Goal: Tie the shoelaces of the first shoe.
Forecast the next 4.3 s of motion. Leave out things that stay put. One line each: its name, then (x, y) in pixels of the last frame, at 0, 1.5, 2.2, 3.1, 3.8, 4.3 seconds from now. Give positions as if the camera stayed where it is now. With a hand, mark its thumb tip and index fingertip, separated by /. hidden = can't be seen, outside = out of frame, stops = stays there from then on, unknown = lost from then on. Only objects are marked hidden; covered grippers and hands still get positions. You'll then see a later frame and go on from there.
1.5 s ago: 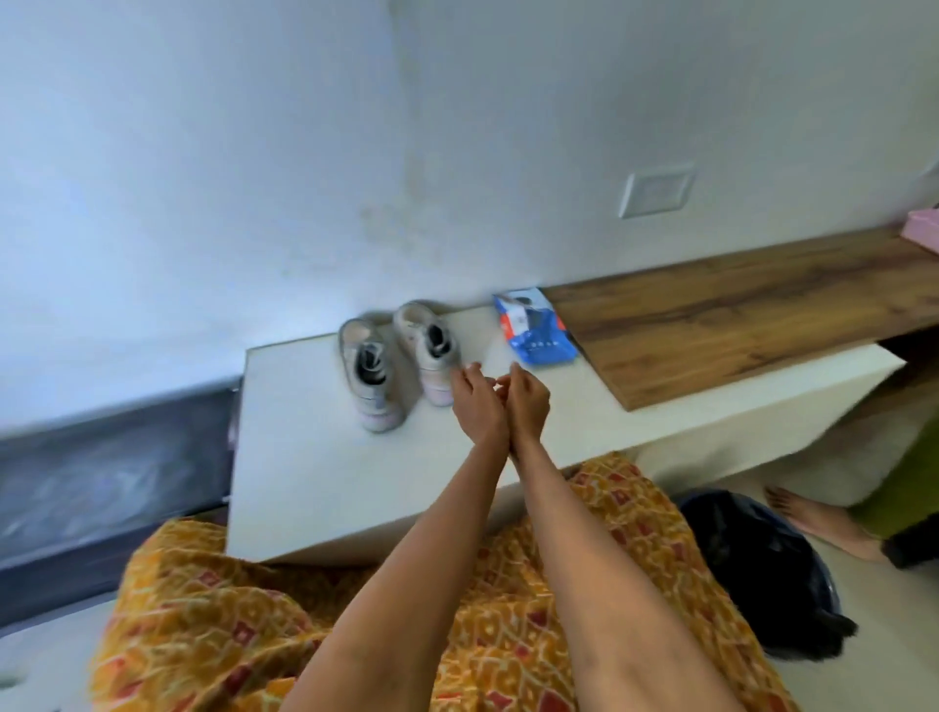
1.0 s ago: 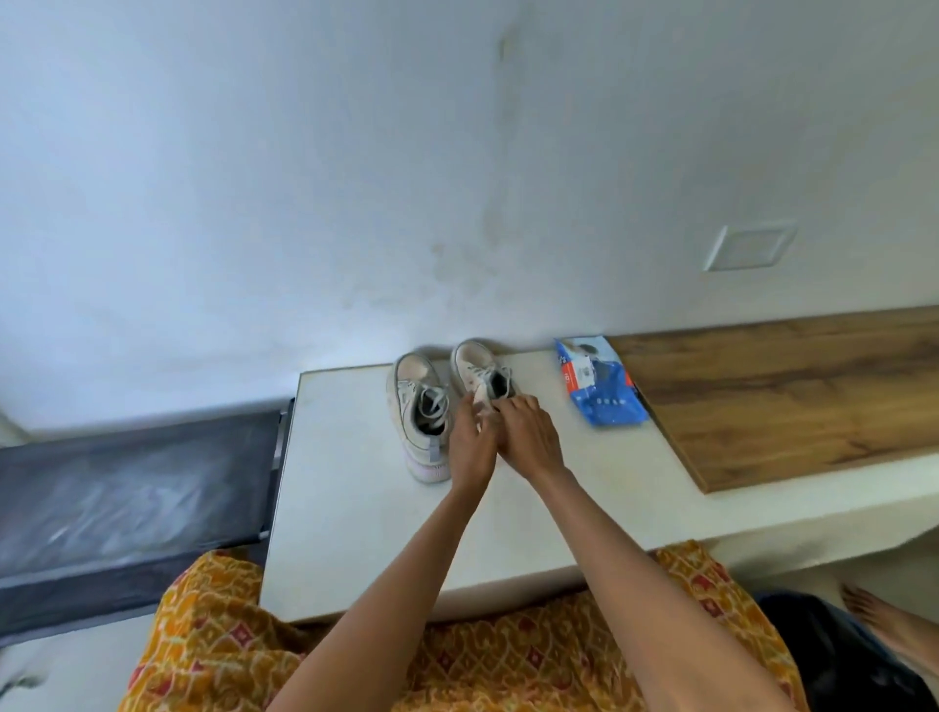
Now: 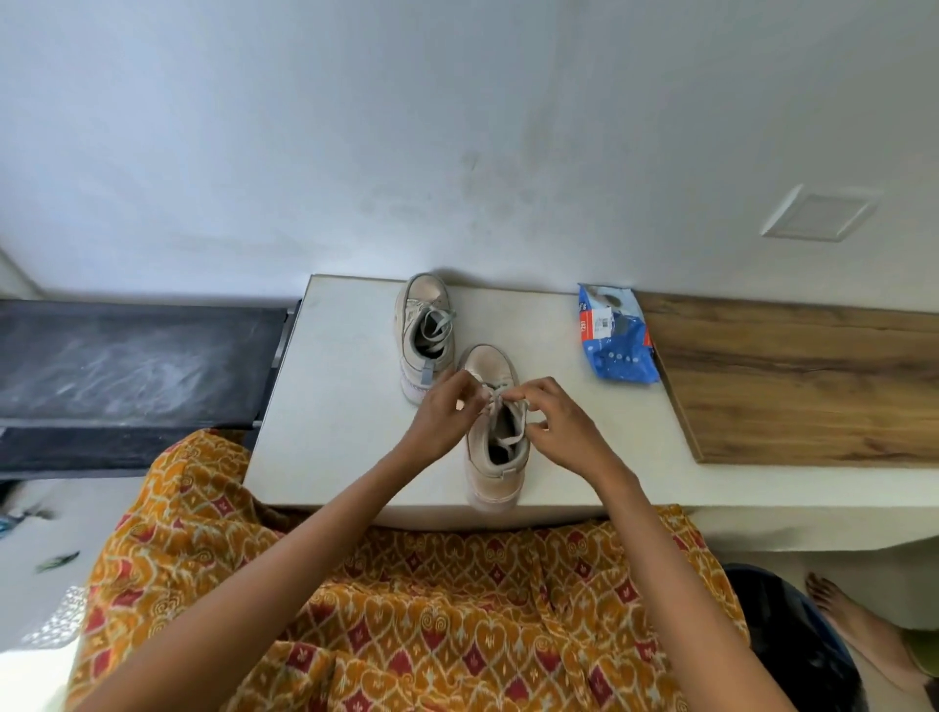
pale pink lace-up sneaker: (493, 426) (484, 433) (470, 454) (478, 455) stops
left hand: (487, 394)/(480, 403) (445, 234)/(463, 244) (483, 147)/(516, 155) (533, 82)/(548, 179) (540, 171)/(559, 180) (478, 131)/(521, 144)
right hand: (530, 426)/(501, 396) (523, 279)/(498, 302) (504, 203)/(477, 221) (541, 125)/(531, 162) (571, 98)/(576, 80) (585, 184)/(547, 199)

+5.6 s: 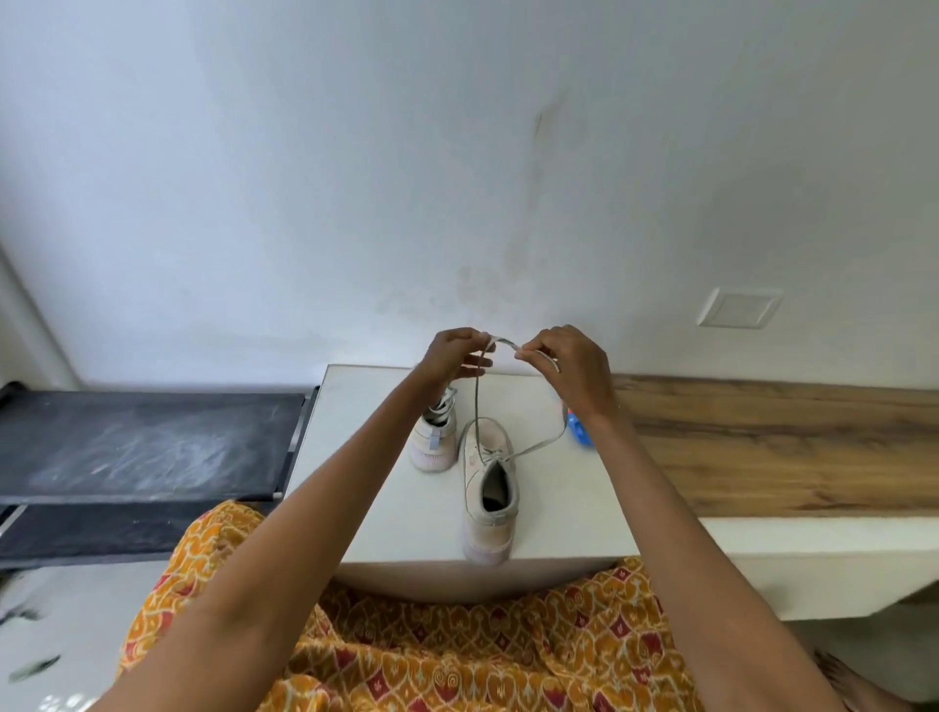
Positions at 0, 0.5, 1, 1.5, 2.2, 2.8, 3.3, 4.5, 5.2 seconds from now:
left hand: (488, 339)/(494, 348) (394, 397)/(387, 402) (451, 441)/(439, 450) (474, 469)/(478, 465) (479, 469)/(480, 469) (475, 472)/(474, 472) (483, 411)/(471, 433) (474, 345)/(473, 361) (488, 363)/(501, 399)
right hand: (519, 354)/(528, 358) (595, 446)/(591, 433) (572, 465)/(553, 455) (506, 465)/(510, 467) (515, 465)/(519, 474) (519, 466)/(523, 476) (536, 403)/(533, 427) (539, 414)/(537, 427) (495, 409)/(492, 422)

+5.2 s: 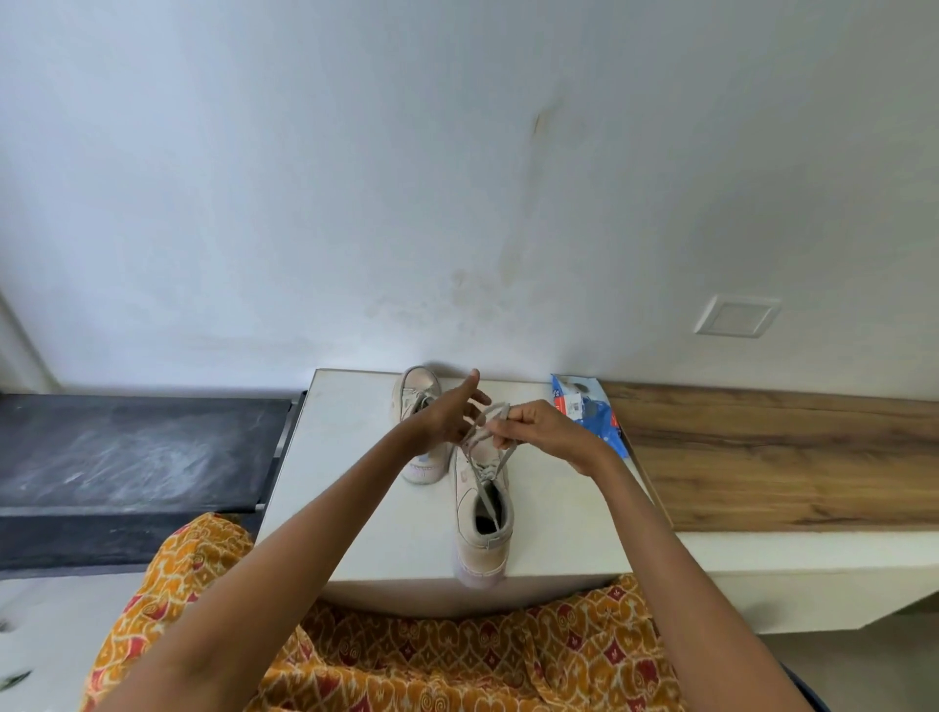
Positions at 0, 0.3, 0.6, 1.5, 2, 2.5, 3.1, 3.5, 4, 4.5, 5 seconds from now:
left hand: (481, 375)/(493, 412) (477, 437)/(503, 425) (466, 403)/(472, 416) (490, 478)/(488, 471) (492, 474)/(483, 477) (495, 480)/(482, 481) (474, 474)/(472, 482) (490, 483)/(485, 486) (484, 479)/(481, 488) (491, 480)/(482, 480) (484, 479)/(483, 476)
right hand: (487, 425)/(483, 437) (497, 422)/(500, 421) (521, 406)/(509, 417) (505, 475)/(510, 479) (509, 465)/(512, 467) (511, 456)/(512, 454) (508, 467)/(504, 482) (586, 388)/(575, 407) (501, 483)/(494, 478) (498, 476)/(496, 474) (494, 473)/(491, 480)

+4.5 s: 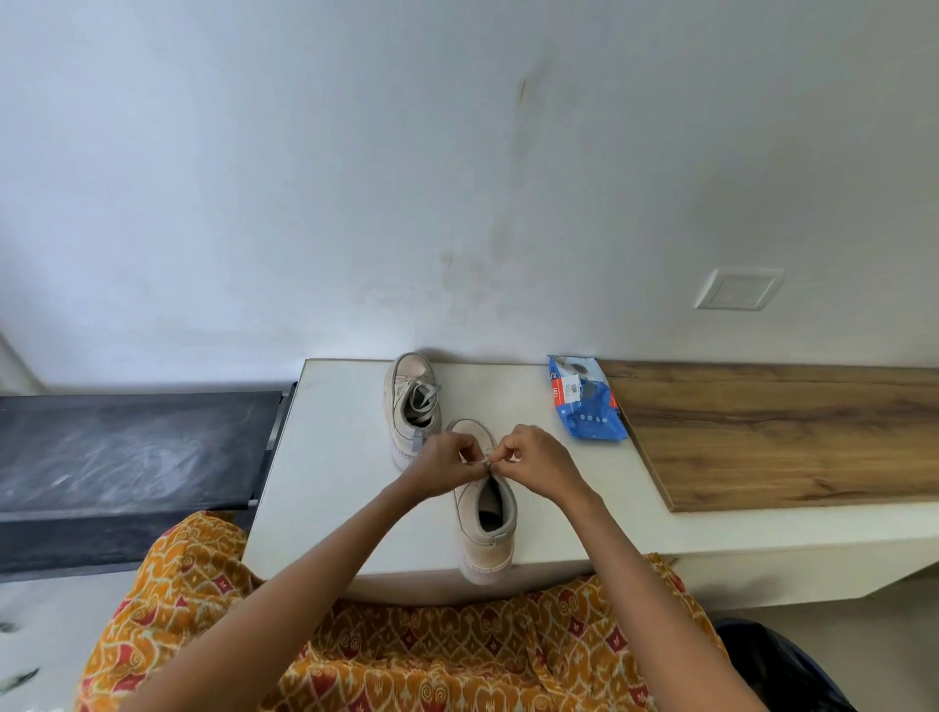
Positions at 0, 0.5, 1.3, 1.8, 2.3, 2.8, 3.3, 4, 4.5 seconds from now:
left hand: (487, 468)/(477, 469) (479, 469)/(478, 465) (471, 475)/(479, 476) (484, 462)/(484, 472) (487, 458)/(481, 471) (486, 461)/(493, 462) (482, 459)/(463, 471) (451, 417)/(460, 426) (479, 465)/(480, 456)
right hand: (493, 464)/(491, 463) (489, 462)/(486, 469) (511, 445)/(506, 449) (485, 476)/(494, 472) (502, 474)/(504, 479) (502, 472)/(508, 474) (489, 468)/(484, 456) stops

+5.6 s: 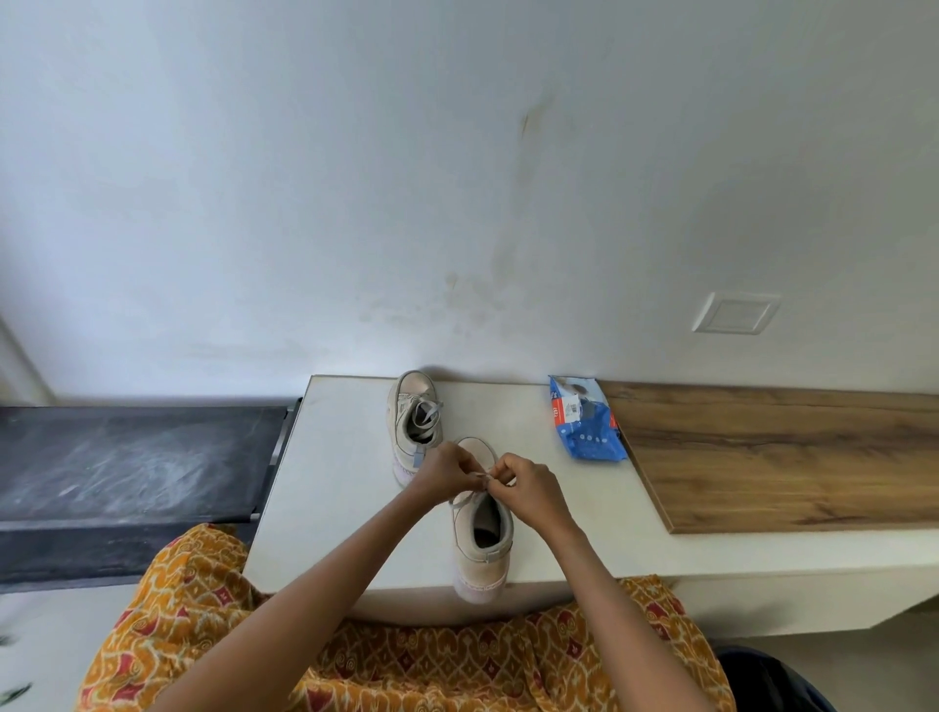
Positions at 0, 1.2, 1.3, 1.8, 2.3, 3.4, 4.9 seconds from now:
left hand: (483, 484)/(480, 479) (473, 499)/(472, 469) (461, 487)/(465, 464) (455, 443)/(470, 445) (472, 476)/(469, 478) (483, 481)/(473, 485) (475, 484)/(463, 495)
right hand: (484, 480)/(491, 476) (483, 479)/(481, 478) (483, 481)/(481, 478) (485, 483)/(475, 473) (484, 483)/(474, 474) (487, 484)/(490, 488) (493, 484)/(505, 501)

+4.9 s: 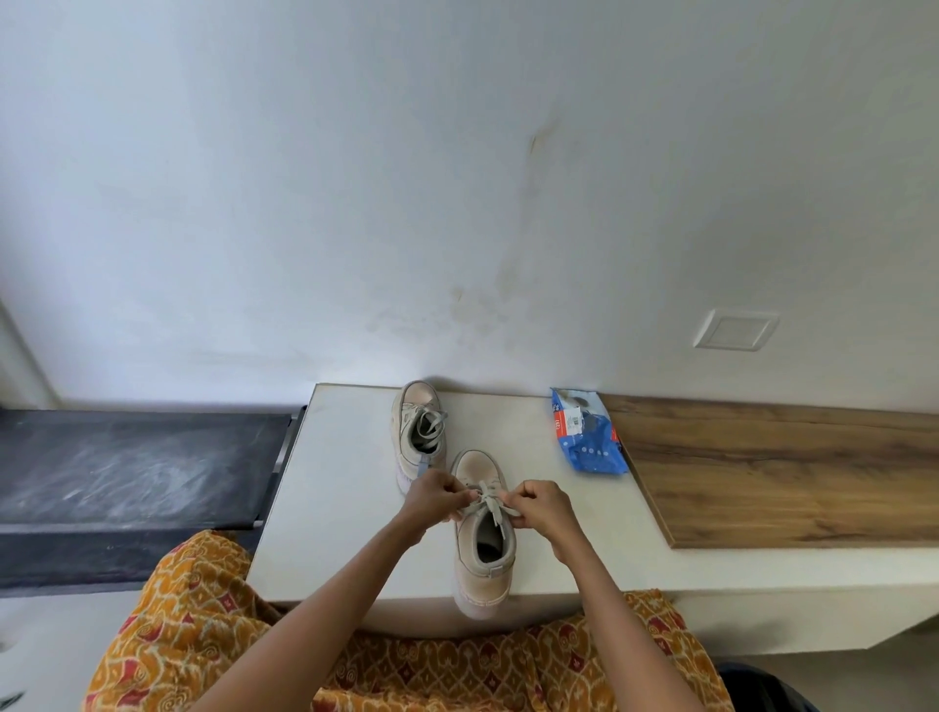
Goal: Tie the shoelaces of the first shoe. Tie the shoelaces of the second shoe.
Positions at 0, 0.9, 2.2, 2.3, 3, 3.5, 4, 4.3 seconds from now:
pale pink lace-up sneaker: (483, 531) (483, 532) (483, 534) (481, 533) (489, 508) (479, 443) stops
pale pink lace-up sneaker: (420, 435) (420, 435) (420, 435) (420, 435) (420, 435) (420, 435) (419, 434) (418, 475)
left hand: (478, 494)/(467, 505) (463, 492)/(468, 496) (485, 493)/(473, 504) (484, 493)/(472, 502) (466, 463)/(461, 474) (476, 436)/(471, 427) (411, 433)/(411, 418) (413, 472)/(413, 451)
right hand: (497, 495)/(509, 512) (501, 487)/(500, 505) (496, 496)/(500, 505) (497, 494)/(501, 504) (516, 485)/(515, 487) (500, 425)/(500, 423) (430, 439)/(423, 406) (433, 454)/(424, 442)

